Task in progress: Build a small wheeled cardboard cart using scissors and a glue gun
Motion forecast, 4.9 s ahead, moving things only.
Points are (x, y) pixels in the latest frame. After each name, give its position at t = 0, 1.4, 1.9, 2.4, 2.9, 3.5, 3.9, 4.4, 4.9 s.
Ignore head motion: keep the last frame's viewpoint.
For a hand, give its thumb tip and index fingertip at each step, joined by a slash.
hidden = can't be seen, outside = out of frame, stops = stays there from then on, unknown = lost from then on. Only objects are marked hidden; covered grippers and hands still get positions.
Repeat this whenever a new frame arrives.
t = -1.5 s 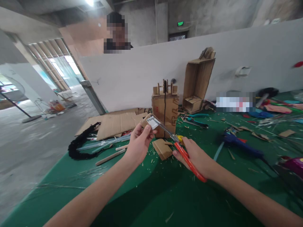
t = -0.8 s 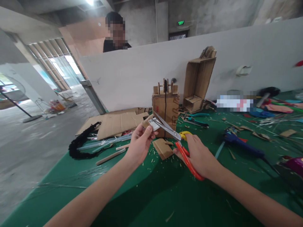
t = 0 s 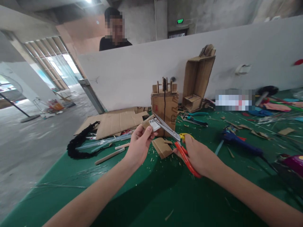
scissors with red and yellow handles: (180, 141) (180, 143) (178, 143) (188, 132) (196, 133) (189, 134) (187, 139) stops
small cardboard piece with white label: (151, 124) (148, 119) (149, 120) (155, 125) (170, 141) (166, 137) (154, 130) stops
left hand: (154, 127)/(153, 126) (148, 123)/(146, 122) (149, 124)/(148, 123) (156, 128)/(156, 128) (170, 141)/(171, 142) (165, 138)/(164, 142) (150, 130)/(151, 133) (150, 132)/(152, 135) (151, 132)/(152, 135)
right hand: (176, 149)/(184, 148) (174, 151)/(184, 152) (175, 148)/(184, 152) (179, 138)/(179, 143) (177, 143)/(181, 143) (179, 143)/(183, 146) (184, 148)/(188, 141) (185, 147)/(188, 139) (186, 146)/(192, 142)

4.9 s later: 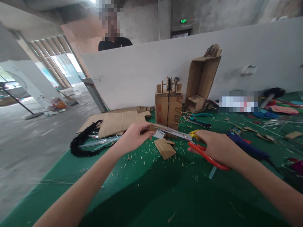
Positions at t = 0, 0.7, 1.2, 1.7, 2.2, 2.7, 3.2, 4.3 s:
small cardboard piece with white label: (159, 132) (157, 134) (157, 135) (159, 136) (159, 138) (155, 131) (145, 118) (160, 170)
left hand: (154, 132)/(155, 135) (154, 132)/(155, 136) (154, 134)/(156, 138) (155, 135)/(155, 140) (155, 136)/(156, 139) (152, 131)/(152, 135) (143, 120)/(142, 123) (159, 157)/(166, 152)
right hand: (190, 147)/(196, 143) (190, 146)/(200, 148) (187, 152)/(196, 147) (187, 147)/(201, 147) (188, 147)/(201, 148) (191, 143)/(205, 144) (200, 143)/(200, 140) unknown

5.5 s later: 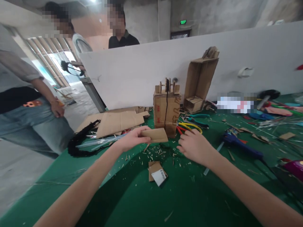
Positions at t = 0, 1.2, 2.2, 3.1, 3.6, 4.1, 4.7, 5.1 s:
plain cardboard rectangle: (155, 136) (152, 162) (139, 151) (173, 128) (170, 132) (168, 135) (168, 136) (165, 139)
left hand: (151, 141)/(153, 136) (164, 140)/(164, 148) (148, 134)/(143, 139) (154, 137)/(156, 128) (146, 121)/(146, 125) (156, 132)/(156, 136) (152, 132)/(150, 128) (163, 148)/(164, 130)
right hand: (179, 147)/(181, 148) (166, 146)/(166, 148) (177, 140)/(176, 136) (178, 130)/(179, 131) (177, 134)/(176, 133) (174, 136)/(174, 138) (175, 136)/(174, 135) (172, 139)/(170, 137)

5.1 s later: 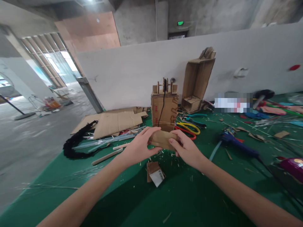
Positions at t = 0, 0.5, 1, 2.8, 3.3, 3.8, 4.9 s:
plain cardboard rectangle: (162, 139) (152, 131) (147, 130) (177, 154) (187, 172) (205, 204) (163, 138)
blue hot glue gun: (237, 143) (234, 141) (233, 140) hidden hidden (210, 131) (179, 159)
thin black string: (162, 111) (162, 111) (162, 111) (162, 111) (170, 125) (164, 114) (164, 114)
left hand: (161, 148)/(162, 130) (150, 129)/(149, 125) (150, 131)/(147, 124) (172, 162)/(170, 161) (180, 224)/(185, 224) (204, 219)/(219, 207) (167, 152)/(168, 154)
right hand: (170, 139)/(168, 137) (190, 139)/(198, 141) (237, 145)/(239, 144) unknown

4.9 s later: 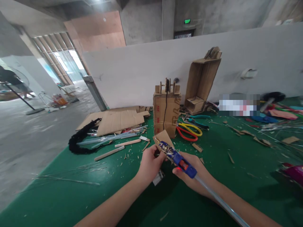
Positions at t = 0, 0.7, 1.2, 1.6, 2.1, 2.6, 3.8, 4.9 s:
plain cardboard rectangle: (164, 138) (165, 141) (166, 146) (161, 149) (156, 152) (155, 152) (157, 156) (155, 155)
blue hot glue gun: (178, 160) (178, 161) (186, 154) (194, 151) (194, 149) (195, 149) hidden (202, 154)
left hand: (167, 152)/(168, 154) (168, 156)/(169, 155) (167, 149)/(166, 145) (158, 152)/(155, 140) (151, 149)/(152, 143) (149, 148)/(151, 143) (153, 151)/(154, 146) (150, 150)/(152, 146)
right hand: (171, 166)/(175, 165) (169, 168)/(171, 163) (177, 160)/(184, 163) (183, 158)/(188, 160) (187, 154)/(186, 160) (187, 156)/(187, 163) unknown

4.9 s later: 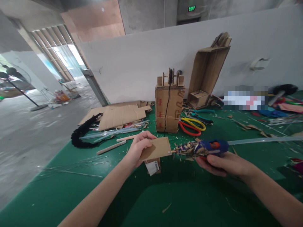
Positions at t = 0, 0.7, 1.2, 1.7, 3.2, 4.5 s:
blue hot glue gun: (206, 148) (200, 145) (198, 148) (199, 145) (199, 148) (198, 148)
right hand: (204, 156)/(205, 168) (193, 153)/(197, 155) (194, 156)/(204, 163) (193, 153)/(206, 163) (194, 157)/(202, 162) (192, 155)/(194, 160)

